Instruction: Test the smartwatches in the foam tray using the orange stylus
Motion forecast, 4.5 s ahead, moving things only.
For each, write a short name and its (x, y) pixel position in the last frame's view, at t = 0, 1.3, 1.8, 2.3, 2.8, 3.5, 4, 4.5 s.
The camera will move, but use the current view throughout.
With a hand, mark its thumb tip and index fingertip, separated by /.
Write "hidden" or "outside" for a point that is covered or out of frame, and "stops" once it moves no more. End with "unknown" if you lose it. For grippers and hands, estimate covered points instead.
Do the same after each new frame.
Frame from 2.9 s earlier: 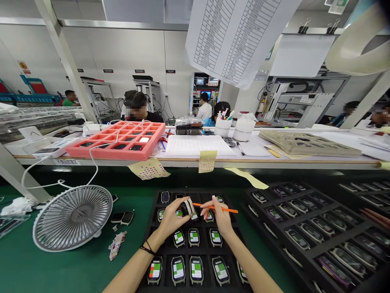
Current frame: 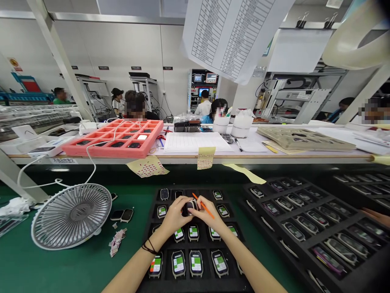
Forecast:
orange stylus: (204, 206) (210, 202) (210, 191) (222, 188) (216, 191) (217, 190) (216, 188) (221, 189)
smartwatch: (187, 208) (181, 194) (192, 193) (190, 196) stops
smartwatch: (194, 205) (198, 201) (204, 193) stops
smartwatch: (161, 211) (161, 211) (161, 211) (161, 211) (163, 212) (164, 202) (178, 201) (176, 196)
left hand: (191, 213)/(194, 200) (184, 200)/(179, 190) (192, 200)/(193, 191) (166, 203)/(163, 205) (162, 204)/(162, 206) (164, 197)/(167, 195) (184, 201)/(182, 196) (181, 200)/(177, 188)
right hand: (190, 209)/(202, 208) (198, 199)/(207, 202) (201, 190)/(209, 193) (220, 189)/(219, 192) (216, 187)/(214, 191) (216, 186)/(215, 191) (214, 188)/(215, 190) (219, 187)/(216, 189)

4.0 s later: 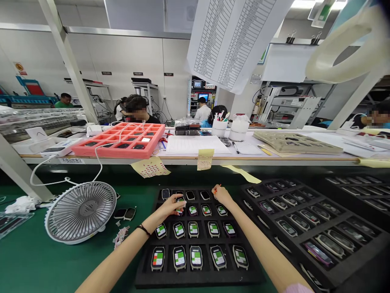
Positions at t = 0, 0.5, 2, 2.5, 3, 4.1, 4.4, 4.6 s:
orange stylus: (215, 189) (220, 189) (204, 195) stops
smartwatch: (214, 191) (216, 193) (194, 195) stops
left hand: (185, 200)/(183, 195) (182, 199)/(178, 188) (179, 195)/(180, 193) (181, 197)/(180, 193) (180, 196)/(180, 193) (182, 198)/(179, 191) (181, 197)/(179, 191) (179, 195)/(179, 190)
right hand: (213, 189)/(214, 190) (218, 188)/(215, 190) (195, 196)/(193, 193) (196, 196)/(193, 193) (196, 196)/(192, 193) (195, 198)/(192, 193) (194, 200)/(192, 193) (193, 201)/(192, 193)

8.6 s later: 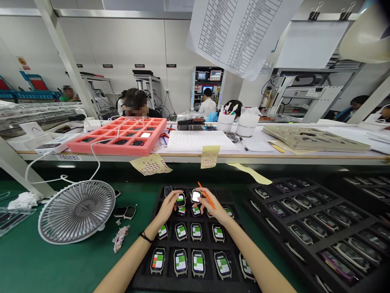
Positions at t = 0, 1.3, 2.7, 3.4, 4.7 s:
orange stylus: (207, 195) (208, 195) (209, 194) (198, 204) (200, 206)
smartwatch: (180, 199) (180, 199) (179, 199) (183, 207) (185, 211)
smartwatch: (196, 196) (199, 195) (202, 197) (188, 207) (191, 209)
left hand: (179, 193)/(183, 193) (179, 193)/(182, 193) (179, 194)/(181, 192) (185, 212)/(192, 200) (186, 214)/(193, 201)
right hand: (198, 197)/(196, 191) (196, 201)/(198, 191) (199, 194)/(199, 192) (189, 204)/(187, 197) (191, 210)/(187, 201)

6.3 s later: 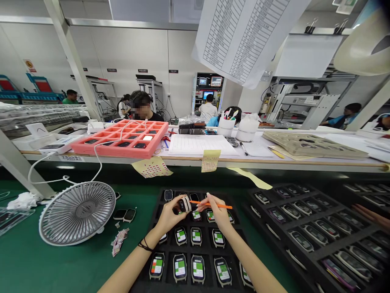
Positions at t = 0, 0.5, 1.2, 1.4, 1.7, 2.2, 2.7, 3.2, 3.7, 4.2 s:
orange stylus: (211, 204) (210, 205) (211, 206) (211, 206) (210, 206) (211, 207) (203, 205) (204, 204) (210, 201) (230, 193)
smartwatch: (183, 205) (182, 207) (184, 207) (184, 207) (184, 208) (184, 207) (187, 208) (189, 207) (187, 205) (171, 204)
smartwatch: (188, 203) (187, 205) (189, 206) (190, 206) (189, 206) (189, 206) (192, 206) (195, 206) (198, 202) (221, 194)
left hand: (184, 212)/(186, 196) (184, 213)/(185, 197) (184, 214)/(187, 197) (184, 214)/(188, 198) (184, 214)/(188, 198) (185, 214)/(187, 198) (189, 214)/(190, 200) (191, 216)/(188, 200) (191, 213)/(185, 199) (175, 210)/(173, 198)
right hand: (208, 195)/(200, 205) (206, 196)/(199, 205) (204, 198)/(199, 208) (205, 198)/(199, 208) (205, 198)/(199, 208) (208, 197)/(200, 206) (189, 213)/(201, 210) (192, 210)/(204, 209) (199, 202)/(210, 206) (219, 191)/(229, 197)

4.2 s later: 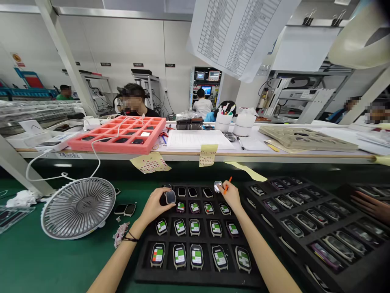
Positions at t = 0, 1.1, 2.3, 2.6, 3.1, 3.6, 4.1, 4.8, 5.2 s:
orange stylus: (227, 186) (196, 200) (207, 193) (209, 193) (208, 188) (204, 190) (207, 193) stops
smartwatch: (181, 207) (182, 207) (184, 206) (183, 206) (183, 196) (180, 193) (180, 197) stops
smartwatch: (194, 208) (193, 206) (199, 197) (199, 195) (200, 191) (195, 189) (197, 197) stops
left hand: (174, 203)/(171, 192) (184, 198)/(184, 201) (186, 197)/(189, 200) (188, 215)/(190, 197) (187, 203)/(185, 192) (185, 196)/(181, 186) (182, 193)/(184, 191) stops
right hand: (216, 184)/(226, 189) (193, 199)/(190, 201) (200, 189)/(197, 192) (201, 188)/(197, 190) (202, 185)/(198, 187) (195, 191)/(194, 185) (198, 191)/(195, 192) (196, 196)/(193, 191) (196, 195)/(194, 192)

